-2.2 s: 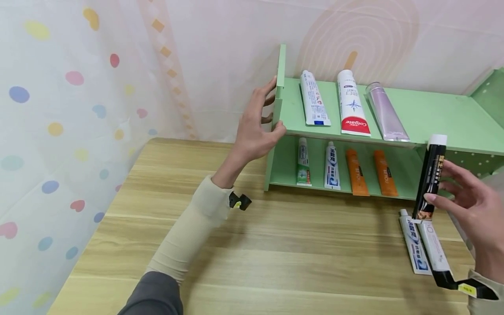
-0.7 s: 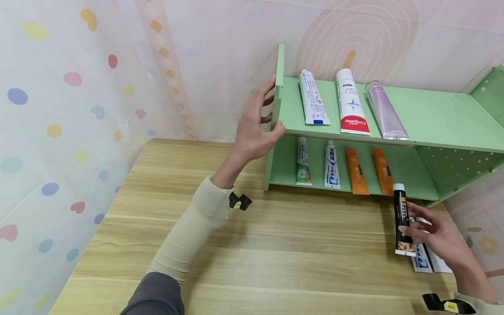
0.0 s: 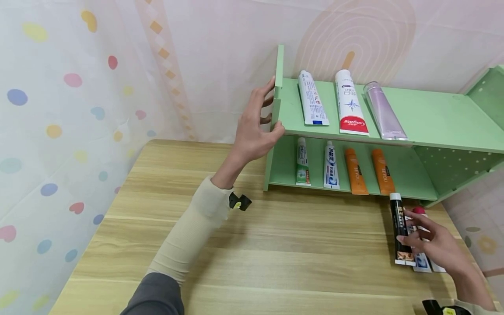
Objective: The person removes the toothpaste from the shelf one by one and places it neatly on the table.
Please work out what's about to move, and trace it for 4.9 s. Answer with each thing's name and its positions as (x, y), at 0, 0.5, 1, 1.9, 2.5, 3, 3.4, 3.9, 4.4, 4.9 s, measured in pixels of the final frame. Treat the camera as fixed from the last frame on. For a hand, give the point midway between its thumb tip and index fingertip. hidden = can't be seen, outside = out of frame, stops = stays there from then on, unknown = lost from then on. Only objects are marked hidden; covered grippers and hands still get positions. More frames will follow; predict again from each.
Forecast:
black toothpaste tube: (400, 229) (393, 238) stops
right hand: (387, 222) (380, 231) (379, 232) (387, 216) (391, 196) (403, 185) (418, 173) (428, 146) (436, 119) (426, 105)

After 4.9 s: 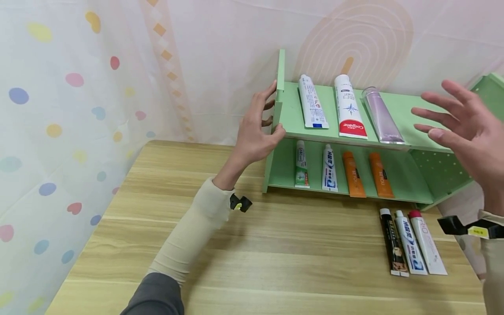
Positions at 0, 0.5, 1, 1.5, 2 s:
right hand: (422, 109) (407, 99) (386, 100) (372, 104) (363, 113)

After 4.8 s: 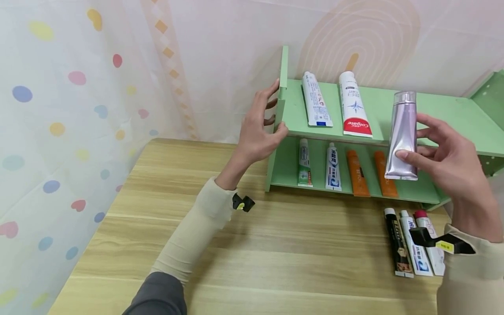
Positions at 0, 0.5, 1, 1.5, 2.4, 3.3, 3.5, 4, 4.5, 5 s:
shiny lilac toothpaste tube: (403, 136) (399, 154) (403, 169) (400, 189) (394, 217) (380, 236) (377, 237) stops
right hand: (391, 135) (389, 153) (392, 170) (391, 188) (382, 211) (366, 229) (363, 231) (359, 233) (364, 236) (366, 233)

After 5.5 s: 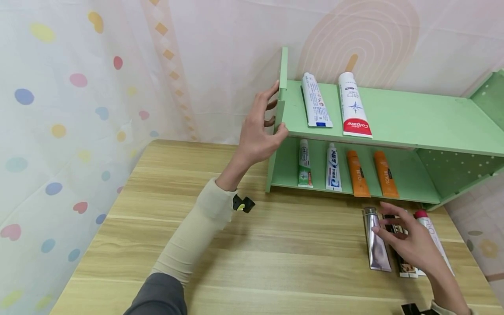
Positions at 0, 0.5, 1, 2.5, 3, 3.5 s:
right hand: (363, 213) (363, 201) (366, 195) (392, 112) (380, 93) (361, 91)

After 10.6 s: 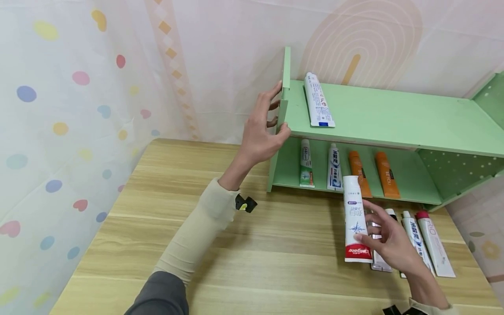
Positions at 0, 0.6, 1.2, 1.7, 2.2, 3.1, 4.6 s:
white and red Colgate tube: (355, 220) (356, 231) (353, 239) stops
right hand: (344, 217) (344, 226) (341, 234) (340, 236) (344, 240) (341, 221) (329, 183)

